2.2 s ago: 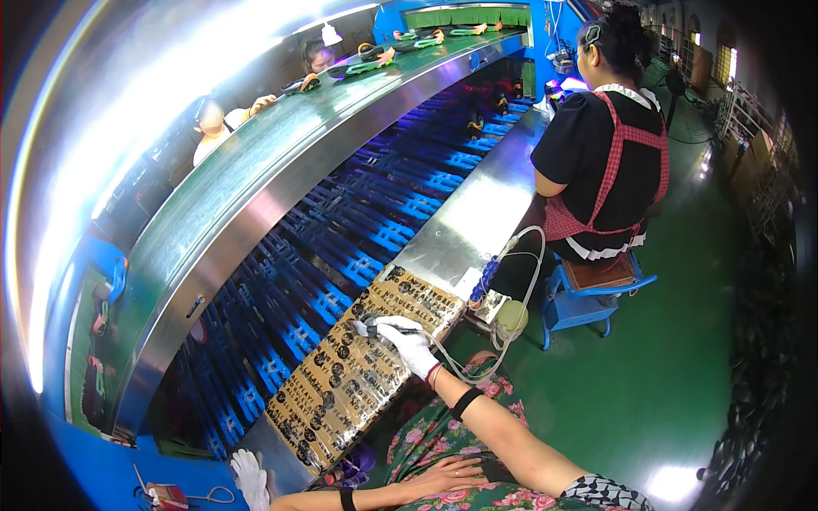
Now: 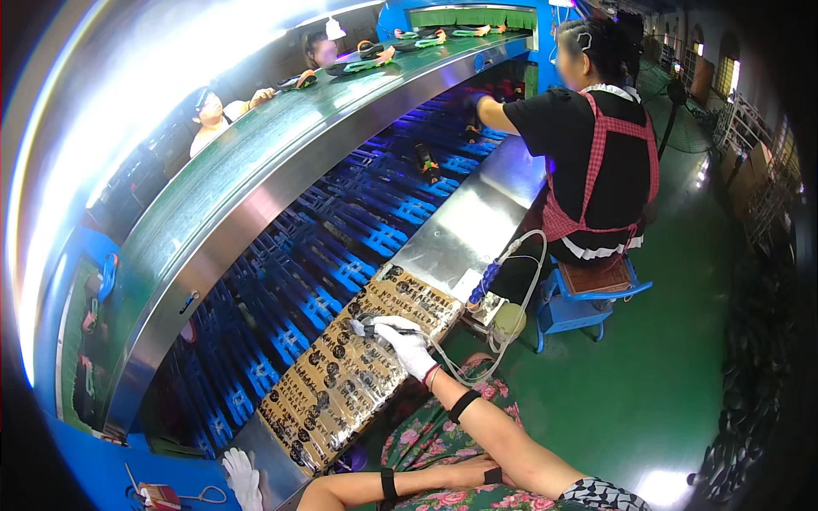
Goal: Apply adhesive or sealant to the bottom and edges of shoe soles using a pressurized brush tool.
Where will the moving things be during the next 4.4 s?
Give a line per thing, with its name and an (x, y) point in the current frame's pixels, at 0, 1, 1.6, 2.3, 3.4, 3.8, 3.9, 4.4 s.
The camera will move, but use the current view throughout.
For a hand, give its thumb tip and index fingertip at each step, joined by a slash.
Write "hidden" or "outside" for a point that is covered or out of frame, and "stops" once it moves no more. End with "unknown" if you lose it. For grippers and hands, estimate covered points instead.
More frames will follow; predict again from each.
left hand: (499, 480)/(513, 475) (460, 498)/(485, 482) (449, 497)/(468, 480) (465, 487)/(482, 475) (463, 482)/(478, 472) stops

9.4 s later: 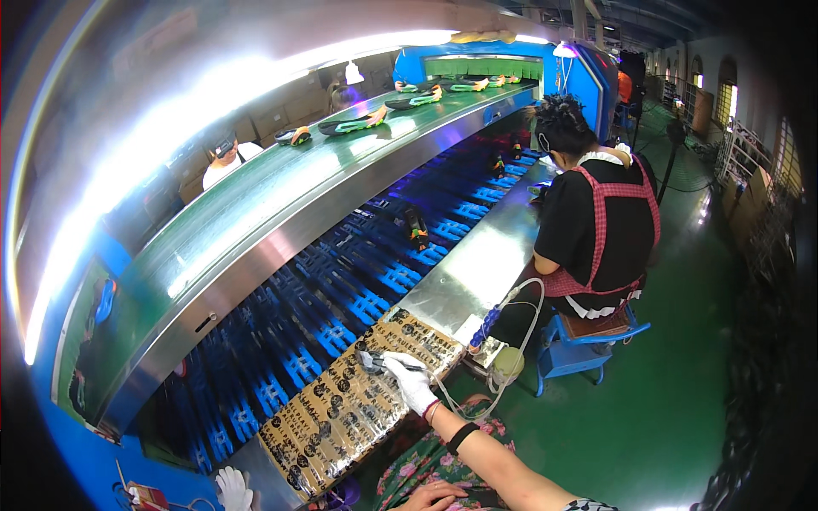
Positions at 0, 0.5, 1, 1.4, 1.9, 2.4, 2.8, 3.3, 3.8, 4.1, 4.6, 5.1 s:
glue brush with hose: (391, 364) (389, 361) (388, 369) (381, 370) (380, 376) (379, 385) (380, 385) (382, 372) (383, 370) (392, 366) (377, 385) (391, 422)
black, green and orange shoe sole: (353, 124) (353, 124) (353, 124) (353, 124) (361, 124) (356, 128) (354, 134) (320, 171) (297, 171) (281, 288) (352, 436) (374, 439)
left hand: (452, 499)/(465, 493) (455, 501)/(463, 496) (412, 428)/(427, 421) (360, 173)/(372, 163) (358, 121)/(365, 113) (352, 131)/(354, 109) (362, 136)/(357, 135) (292, 181)/(301, 180) (292, 190)/(280, 180) (277, 313)/(290, 303) (358, 460)/(358, 430) (327, 436)/(373, 417)
right hand: (388, 361)/(385, 355) (386, 359)/(383, 353) (383, 365)/(379, 359) (377, 369)/(372, 364) (377, 376)/(373, 372) (378, 376)/(371, 374) (378, 383)/(373, 379) (378, 372)/(374, 368) (381, 368)/(377, 363) (393, 363)/(389, 356) (385, 387)/(376, 376) (392, 428)/(389, 414)

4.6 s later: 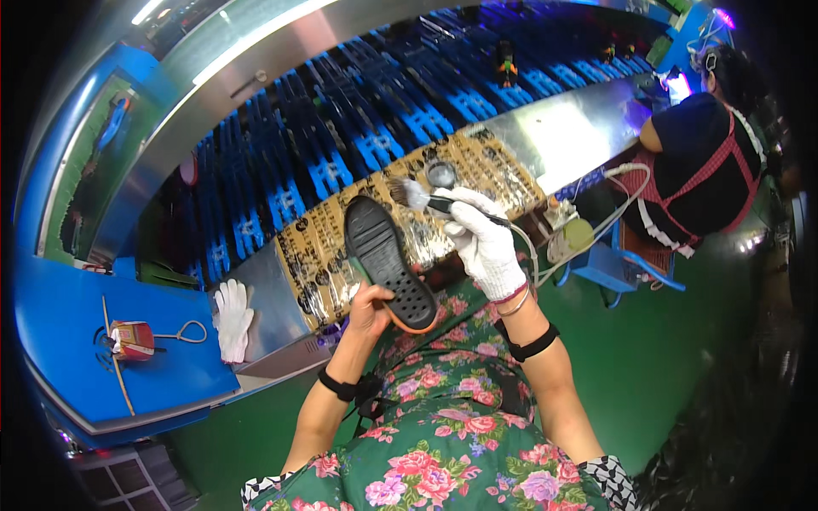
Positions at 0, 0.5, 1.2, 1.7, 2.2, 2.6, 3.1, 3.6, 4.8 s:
glue brush with hose: (447, 206) (459, 258) (455, 251) (457, 260) (437, 268) (436, 280) (459, 285) (448, 297) (459, 318)
black, green and orange shoe sole: (389, 263) (422, 277) (427, 276) (422, 290) (417, 278) (414, 269) (416, 271) (418, 257) (416, 248)
left hand: (385, 295)/(394, 258) (360, 258)/(430, 245) (379, 262)/(431, 241) (378, 275)/(429, 253) unknown
right hand: (457, 210)/(449, 194) (458, 266)/(459, 246) (458, 270)/(454, 245) (459, 290)/(448, 262) (447, 307)/(433, 276) (449, 313)/(438, 288) (464, 314)/(457, 293) (458, 322)/(453, 304) (469, 332)/(468, 317)

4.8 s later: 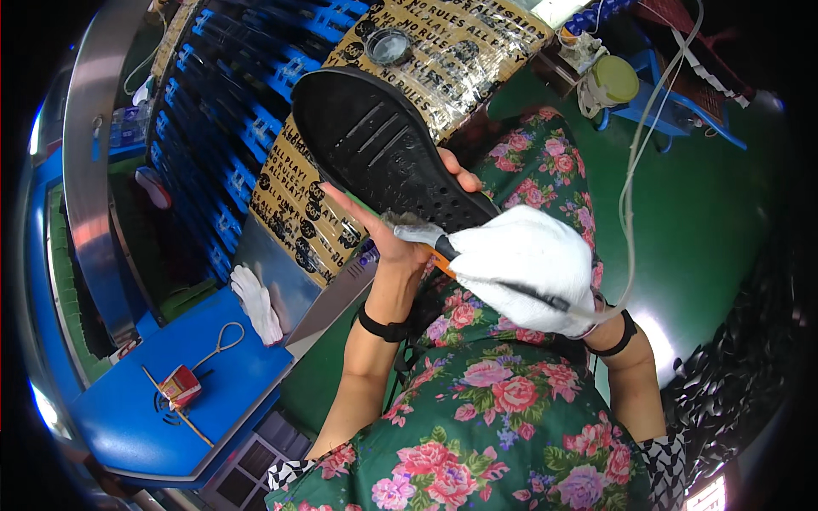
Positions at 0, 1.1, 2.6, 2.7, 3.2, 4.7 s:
glue brush with hose: (460, 259) (502, 251) (513, 268) (523, 258) (529, 270) (549, 280)
black, green and orange shoe sole: (383, 160) (379, 168) (411, 160) (405, 162) (402, 161) (424, 145)
left hand: (316, 194)/(435, 146) (295, 204)/(420, 141) (320, 171)/(444, 121) (317, 175)/(444, 122) (323, 189)/(451, 139) (310, 180)/(469, 118)
right hand: (482, 273)/(472, 260) (511, 270)/(513, 255) (518, 280)/(518, 264) (528, 271)/(529, 256) (534, 280)/(536, 266) (552, 296)/(565, 286)

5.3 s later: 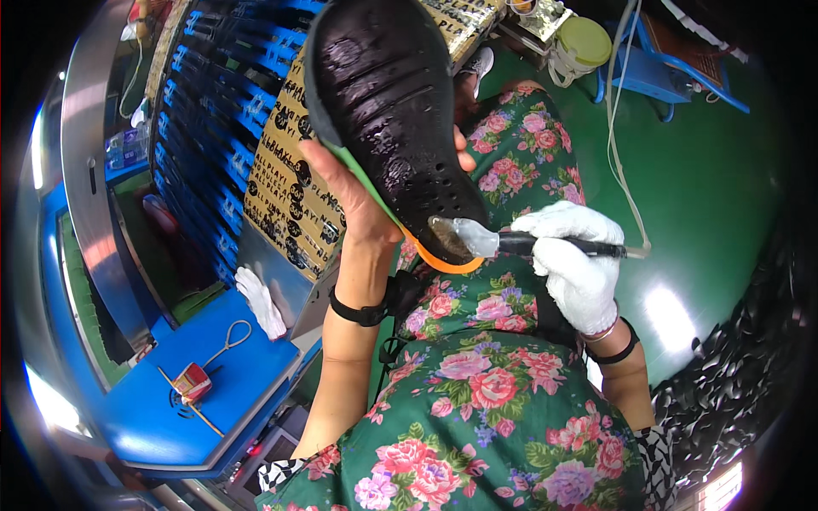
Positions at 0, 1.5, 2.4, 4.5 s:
glue brush with hose: (524, 243) (525, 213) (518, 166) (539, 183)
black, green and orange shoe sole: (394, 128) (435, 118) (418, 84) (460, 60)
left hand: (275, 157)/(426, 92) (343, 87)/(452, 72) (340, 109)/(387, 67) (165, 186)/(171, 159)
right hand: (540, 251)/(532, 235) (556, 206)/(521, 198) (547, 149)/(500, 131) (573, 167)/(533, 163)

